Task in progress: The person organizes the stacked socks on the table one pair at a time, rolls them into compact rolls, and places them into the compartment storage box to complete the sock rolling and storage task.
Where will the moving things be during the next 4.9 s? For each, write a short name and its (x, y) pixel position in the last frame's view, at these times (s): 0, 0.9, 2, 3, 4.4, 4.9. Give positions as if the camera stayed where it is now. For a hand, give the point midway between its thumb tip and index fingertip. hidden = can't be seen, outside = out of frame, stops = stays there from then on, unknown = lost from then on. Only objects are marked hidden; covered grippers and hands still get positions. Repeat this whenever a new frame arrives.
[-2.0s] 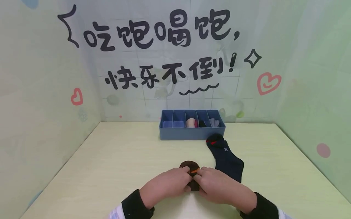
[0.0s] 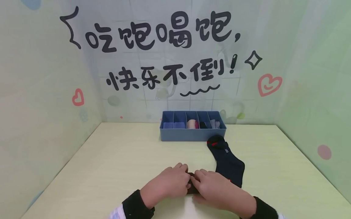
brown socks with orange stripe: (192, 185) (200, 197) (193, 153) hidden (179, 126) (179, 126)
navy socks with red stripe: (228, 163) (228, 163) (228, 163) (228, 163) (206, 175) (208, 175)
left hand: (185, 182) (189, 187) (191, 141) (180, 114) (198, 175) (195, 176)
right hand: (191, 184) (197, 195) (192, 154) (199, 152) (208, 206) (205, 203)

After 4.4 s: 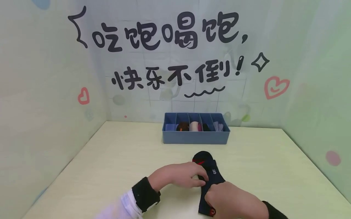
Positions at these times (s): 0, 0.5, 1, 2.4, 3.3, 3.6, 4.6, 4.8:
navy socks with red stripe: (211, 180) (213, 180) (213, 171) (207, 171) (213, 172) (215, 171) (210, 173) (210, 172)
left hand: (201, 178) (198, 179) (197, 192) (201, 192) (199, 189) (202, 188) (200, 190) (201, 192)
right hand: (210, 209) (208, 207) (210, 192) (208, 190) (214, 190) (213, 192) unknown

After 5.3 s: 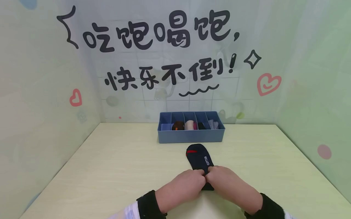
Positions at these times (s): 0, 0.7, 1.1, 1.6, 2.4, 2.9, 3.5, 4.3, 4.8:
navy socks with red stripe: (203, 166) (203, 166) (202, 166) (200, 165) (202, 167) (201, 170) (201, 170) (201, 170) (201, 177)
left hand: (197, 183) (199, 182) (196, 185) (198, 183) (194, 186) (196, 191) (197, 185) (195, 185) (191, 193)
right hand: (208, 180) (206, 184) (210, 184) (206, 179) (206, 183) (206, 187) (206, 185) (208, 185) (207, 193)

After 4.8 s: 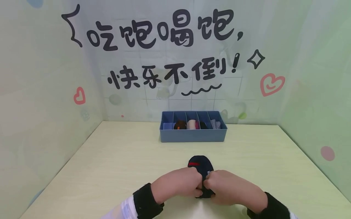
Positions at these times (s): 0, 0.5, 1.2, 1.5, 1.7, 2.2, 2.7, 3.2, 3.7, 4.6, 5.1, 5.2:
navy socks with red stripe: (203, 176) (204, 182) (205, 183) (205, 182) stops

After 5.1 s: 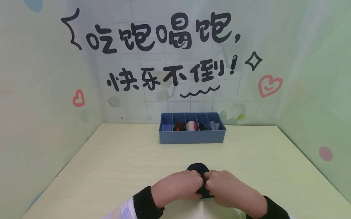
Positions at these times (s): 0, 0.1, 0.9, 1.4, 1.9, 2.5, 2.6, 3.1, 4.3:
navy socks with red stripe: (204, 181) (204, 181) (205, 181) (202, 180) (202, 180) (202, 180) (202, 179) (201, 182) (204, 191)

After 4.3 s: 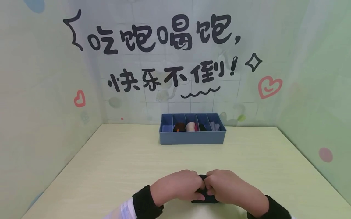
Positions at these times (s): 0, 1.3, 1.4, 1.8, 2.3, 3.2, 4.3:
navy socks with red stripe: (205, 190) (205, 190) (205, 190) (206, 190) (207, 189) (205, 186) (205, 197)
left hand: (197, 196) (198, 192) (198, 192) (199, 189) (201, 188) (197, 184) (197, 192)

